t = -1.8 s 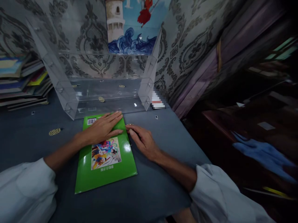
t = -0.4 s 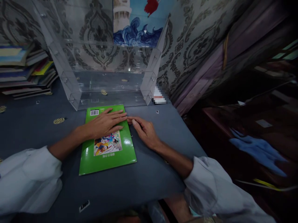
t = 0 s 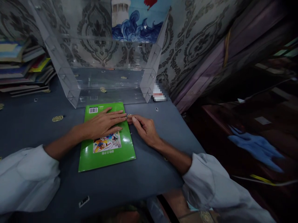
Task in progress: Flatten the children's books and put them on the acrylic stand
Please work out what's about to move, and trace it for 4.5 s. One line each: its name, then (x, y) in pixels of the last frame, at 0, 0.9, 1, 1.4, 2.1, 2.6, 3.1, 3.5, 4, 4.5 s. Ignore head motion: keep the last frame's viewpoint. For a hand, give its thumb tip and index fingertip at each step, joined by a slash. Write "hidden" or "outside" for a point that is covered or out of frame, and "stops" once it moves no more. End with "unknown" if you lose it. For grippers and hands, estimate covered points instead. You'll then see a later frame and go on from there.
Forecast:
left hand: (123, 129)/(128, 120) (127, 154)/(133, 136) (128, 157)/(134, 139) (127, 177)/(140, 157) (127, 181)/(137, 158) (115, 192)/(126, 162) (88, 196)/(98, 169) (77, 194)/(88, 172) (76, 192)/(88, 171) (83, 161)/(92, 148)
right hand: (132, 118)/(125, 121) (133, 118)/(125, 119) (132, 120)/(124, 121) (131, 120)/(125, 123) (134, 147)/(124, 144) (133, 156)/(121, 150) (126, 169)/(114, 160) (88, 185)/(76, 164) (88, 131)/(79, 128) (93, 119)/(88, 112)

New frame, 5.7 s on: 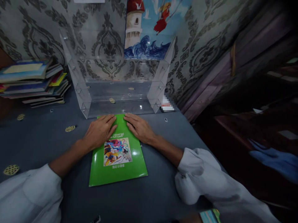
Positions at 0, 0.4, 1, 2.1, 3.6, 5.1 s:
left hand: (116, 125)/(116, 119) (124, 124)/(124, 118) (126, 126)/(128, 118) (130, 144)/(136, 130) (137, 192)/(151, 159) (112, 136)/(117, 119)
right hand: (127, 124)/(122, 119) (128, 123)/(123, 119) (130, 122)/(125, 119) (137, 145)/(130, 137) (149, 183)/(140, 174) (149, 186)/(138, 179)

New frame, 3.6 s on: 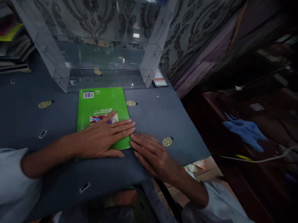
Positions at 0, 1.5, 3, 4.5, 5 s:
green children's book: (103, 119) (102, 121) (114, 179) (105, 122) (106, 121)
left hand: (126, 160)/(140, 131) (98, 111)/(104, 93) (87, 207)/(114, 199) (81, 120)/(78, 123) (87, 106)/(88, 94)
right hand: (137, 152)/(129, 145) (137, 154)/(126, 149) (146, 206)/(131, 197) (125, 115)/(122, 109) (119, 107)/(116, 97)

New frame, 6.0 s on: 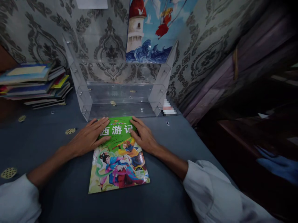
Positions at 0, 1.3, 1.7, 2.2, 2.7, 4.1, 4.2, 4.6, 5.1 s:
left hand: (110, 139)/(111, 121) (135, 137)/(137, 120) (135, 137)/(136, 121) (134, 141)/(138, 126) (137, 156)/(142, 132) (138, 169)/(144, 146) (138, 170)/(144, 146) (139, 179)/(147, 152) (140, 195)/(149, 163)
right hand: (130, 130)/(127, 121) (138, 120)/(135, 112) (140, 129)/(133, 123) (143, 134)/(134, 129) (146, 131)/(138, 127) (145, 164)/(136, 159) (145, 164)/(136, 159) (147, 174)/(138, 168) (152, 190)/(141, 180)

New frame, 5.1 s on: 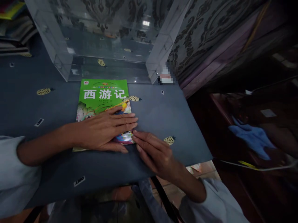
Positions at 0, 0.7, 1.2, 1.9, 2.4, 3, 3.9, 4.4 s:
left hand: (127, 151)/(139, 125) (126, 163)/(140, 135) (128, 174)/(139, 142) (126, 176)/(134, 144) (116, 180)/(121, 146) (104, 188)/(112, 146) (87, 175)/(105, 130) (83, 137)/(90, 106)
right hand: (139, 147)/(130, 139) (140, 156)/(130, 146) (141, 159)/(131, 150) (141, 159)/(129, 149) (139, 159)/(128, 153) (134, 157)/(123, 153) (107, 140)/(95, 130) (93, 128)/(85, 112)

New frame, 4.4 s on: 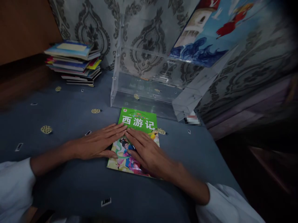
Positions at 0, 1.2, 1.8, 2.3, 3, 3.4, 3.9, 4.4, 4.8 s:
green children's book: (136, 140) (137, 141) (136, 140) (135, 140) (135, 141) (135, 142) (134, 145) (128, 153) (127, 152)
left hand: (117, 156)/(129, 131) (123, 124)/(128, 111) (127, 124)/(130, 111) (127, 124)/(129, 112) (134, 126)/(137, 114) (142, 128)/(143, 115) (151, 131)/(154, 118) (152, 133)/(152, 124) (151, 132)/(152, 123)
right hand: (127, 150)/(123, 134) (124, 125)/(124, 112) (127, 123)/(129, 112) (145, 124)/(143, 115) (157, 123)/(152, 114) (163, 120)/(155, 110) (164, 119)/(156, 109) (161, 123)/(153, 113) (158, 136)/(150, 123)

